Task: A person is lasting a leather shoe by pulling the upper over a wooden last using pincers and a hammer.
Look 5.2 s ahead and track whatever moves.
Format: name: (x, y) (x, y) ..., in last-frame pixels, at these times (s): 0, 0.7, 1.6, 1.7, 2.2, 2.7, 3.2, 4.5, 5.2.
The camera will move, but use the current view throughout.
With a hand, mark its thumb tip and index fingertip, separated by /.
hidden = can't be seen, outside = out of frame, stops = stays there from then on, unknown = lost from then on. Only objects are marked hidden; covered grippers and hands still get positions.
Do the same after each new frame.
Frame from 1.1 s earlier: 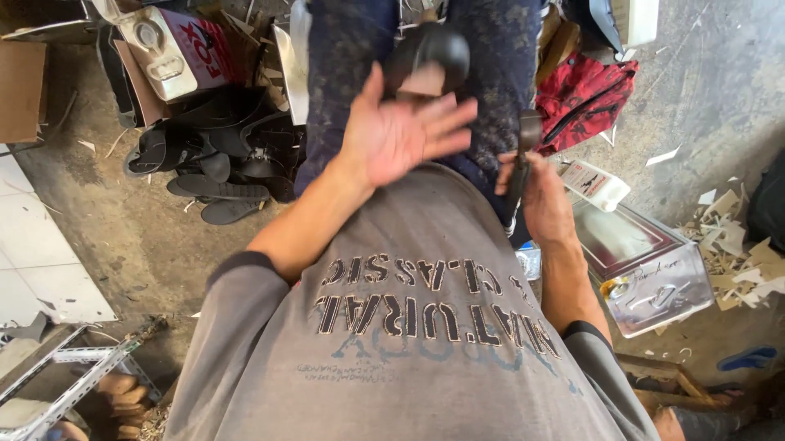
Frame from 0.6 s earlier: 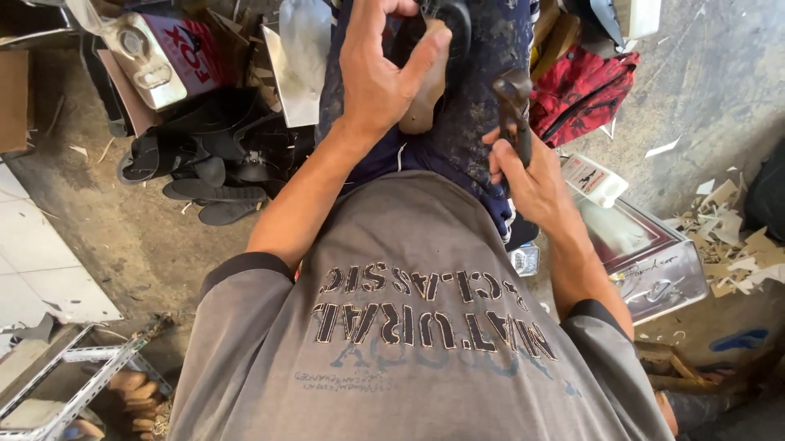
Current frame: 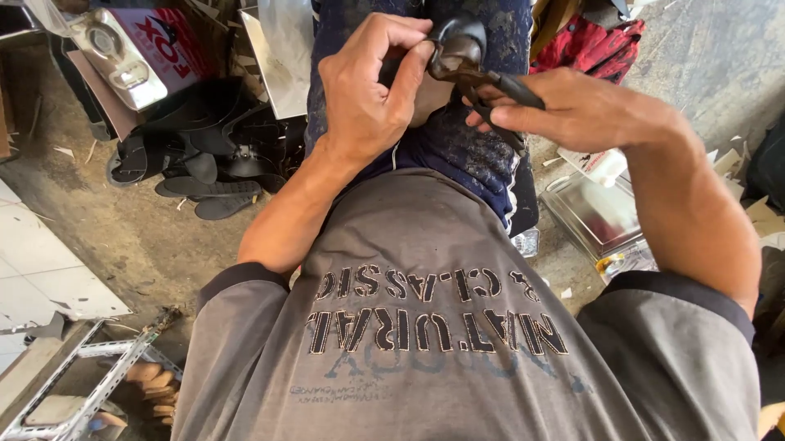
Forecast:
black leather shoe on wooden last: (439, 59) (441, 53) (450, 75) (455, 76) (447, 68) (447, 66) (443, 69) (410, 67) (426, 60)
metal lasting pincers: (481, 83) (485, 124) (488, 130) (488, 131) (481, 121) (480, 118) (470, 124) (513, 193) (468, 102)
left hand: (420, 43)/(421, 47) (447, 77)/(447, 3) (456, 102)/(452, 40) (457, 98)/(468, 61) (453, 98)/(446, 38) (448, 93)/(458, 44) (443, 96)/(450, 40) (404, 34)/(387, 58) (420, 48)/(443, 0)
right hand: (495, 116)/(474, 126) (483, 157)/(470, 141) (483, 156)/(488, 142) (483, 160)/(486, 144) (474, 149)/(467, 158) (473, 152)/(472, 161) (462, 149)/(462, 150) (527, 198)/(497, 152) (478, 138)/(463, 136)

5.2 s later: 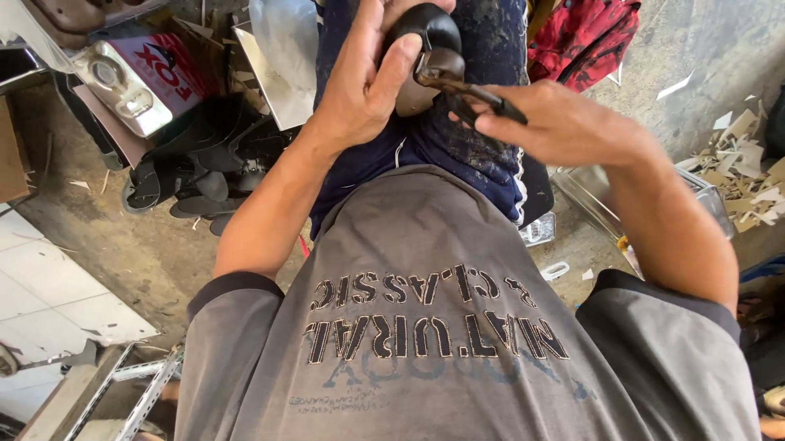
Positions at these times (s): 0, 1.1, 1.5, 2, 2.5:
black leather shoe on wooden last: (420, 51) (425, 57) (443, 74) (434, 77) (425, 79)
metal lasting pincers: (466, 89) (472, 100) (478, 129) (478, 121) (467, 104)
left hand: (412, 40)/outside (417, 48)/(423, 25) (439, 81)/(445, 46) unknown
right hand: (480, 125)/(465, 125) (479, 120)/(486, 109) (485, 150)/(495, 149) (487, 139)/(502, 139) (473, 120)/(479, 115)

